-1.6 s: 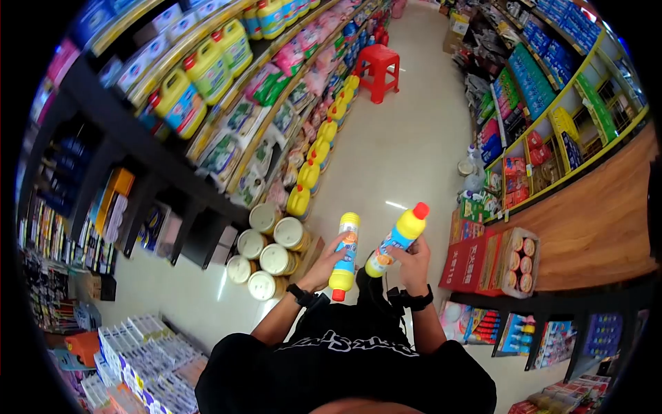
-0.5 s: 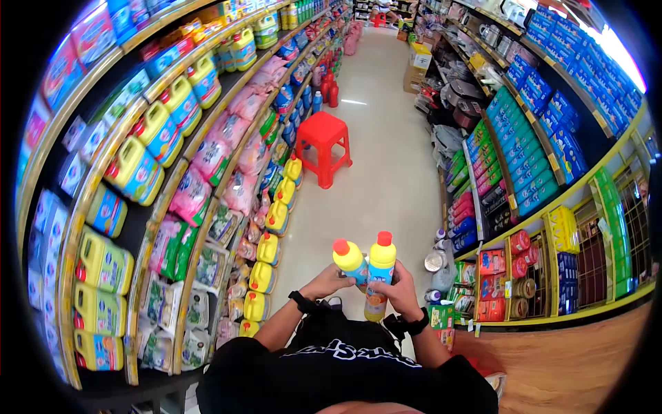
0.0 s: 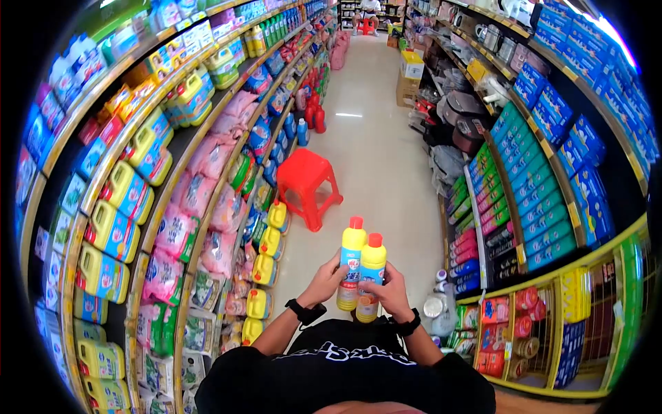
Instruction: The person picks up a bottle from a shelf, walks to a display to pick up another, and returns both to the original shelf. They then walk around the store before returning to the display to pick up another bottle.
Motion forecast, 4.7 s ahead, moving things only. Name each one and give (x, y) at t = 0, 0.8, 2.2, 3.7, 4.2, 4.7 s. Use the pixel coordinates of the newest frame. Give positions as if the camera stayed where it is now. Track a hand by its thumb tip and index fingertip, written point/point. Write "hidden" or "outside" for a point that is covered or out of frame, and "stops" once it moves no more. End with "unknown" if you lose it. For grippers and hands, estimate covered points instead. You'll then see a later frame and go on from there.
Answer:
yellow bottle with red cap and blue label: (351, 264) (358, 126) (307, 55) (240, 53) stops
yellow bottle with red cap and blue label: (370, 277) (375, 115) (319, 47) (245, 45) stops
left hand: (350, 268)/(351, 248) (364, 126)/(360, 121) (316, 53)/(308, 53) (243, 48)/(236, 51) stops
right hand: (360, 284)/(366, 263) (370, 119)/(370, 113) (320, 48)/(313, 47) (247, 44)/(247, 37) (247, 48)/(248, 47) (253, 54)/(249, 48)

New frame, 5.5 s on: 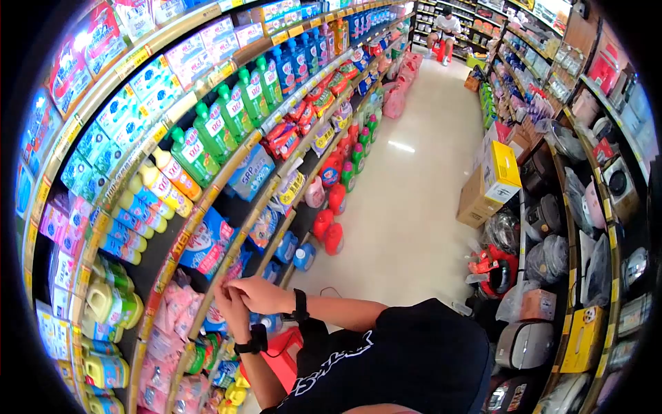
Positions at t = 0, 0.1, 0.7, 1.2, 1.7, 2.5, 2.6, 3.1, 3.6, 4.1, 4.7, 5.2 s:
left hand: (230, 283)/(224, 275) (241, 303)/(238, 296) outside unknown
right hand: (238, 295)/(228, 288) (252, 314)/(240, 307) outside outside unknown

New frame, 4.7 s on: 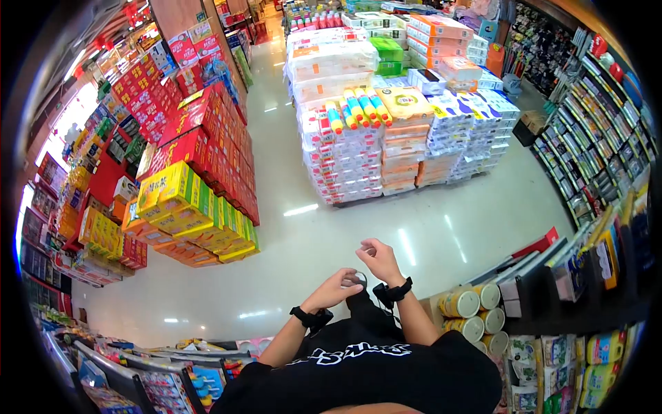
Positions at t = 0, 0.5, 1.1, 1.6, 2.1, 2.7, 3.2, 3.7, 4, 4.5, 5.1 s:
yellow bottle with red cap and blue label: (334, 117) (334, 117) (334, 117) (334, 115) (332, 111) (327, 109) (332, 208) (354, 340) outside outside hidden
left hand: (360, 287)/(355, 272) (327, 195)/(322, 191) (314, 130)/(312, 131) (330, 120)/(338, 115) (330, 114)/(338, 106) (324, 114)/(335, 104) (314, 213)/(337, 207) (341, 334)/(359, 345) (365, 408)/outside outside unknown
right hand: (359, 252)/(363, 244) (339, 166)/(344, 159) (333, 128)/(342, 122) (333, 130)/(341, 125) (328, 119)/(333, 119) (313, 108)/(331, 103) (315, 210)/(333, 213) (341, 323)/(355, 344) outside outside unknown

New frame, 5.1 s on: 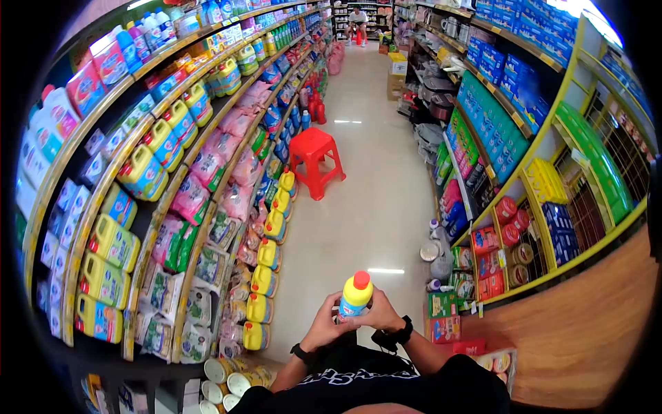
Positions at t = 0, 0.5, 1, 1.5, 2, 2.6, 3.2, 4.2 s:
yellow bottle with red cap and blue label: (354, 299) (369, 156) (385, 97) (375, 72) (354, 55) (330, 46) (301, 42) (261, 42)
left hand: (358, 324)/(348, 294) (369, 187)/(367, 164) (385, 119)/(381, 106) (378, 90)/(373, 83) (358, 69)/(352, 65) (335, 56)/(327, 56) (302, 53)/(294, 52) (258, 51)/(254, 51)
right hand: (346, 320)/(347, 287) (361, 179)/(366, 164) (381, 113)/(381, 107) (374, 83)/(372, 80) (354, 62)/(352, 60) (332, 53)/(327, 53) (301, 49)/(297, 44) (262, 49)/(258, 48)

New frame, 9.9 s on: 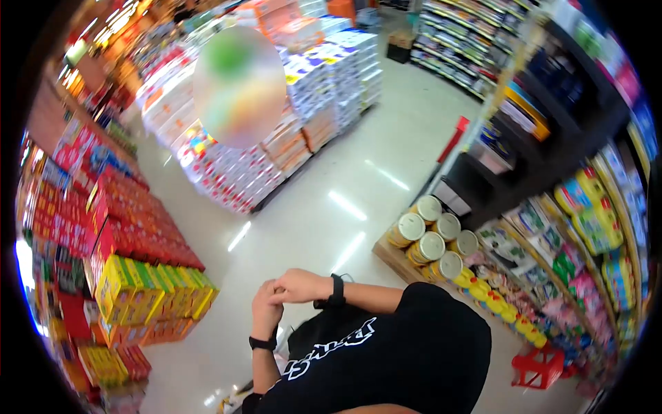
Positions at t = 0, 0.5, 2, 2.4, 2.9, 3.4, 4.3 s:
yellow bottle with red cap and blue label: hidden hidden (191, 141) (190, 155) (199, 182) (221, 280) outside
left hand: (280, 293)/(283, 285) (224, 217)/(220, 209) (187, 142)/(194, 135) (185, 159)/(194, 151) (190, 193)/(201, 186) (210, 284)/(227, 283) outside
right hand: (272, 303)/(277, 298) (223, 199)/(225, 190) (198, 152)/(202, 145) (191, 159)/(196, 155) (182, 199)/(199, 198) (200, 281)/(217, 288) outside

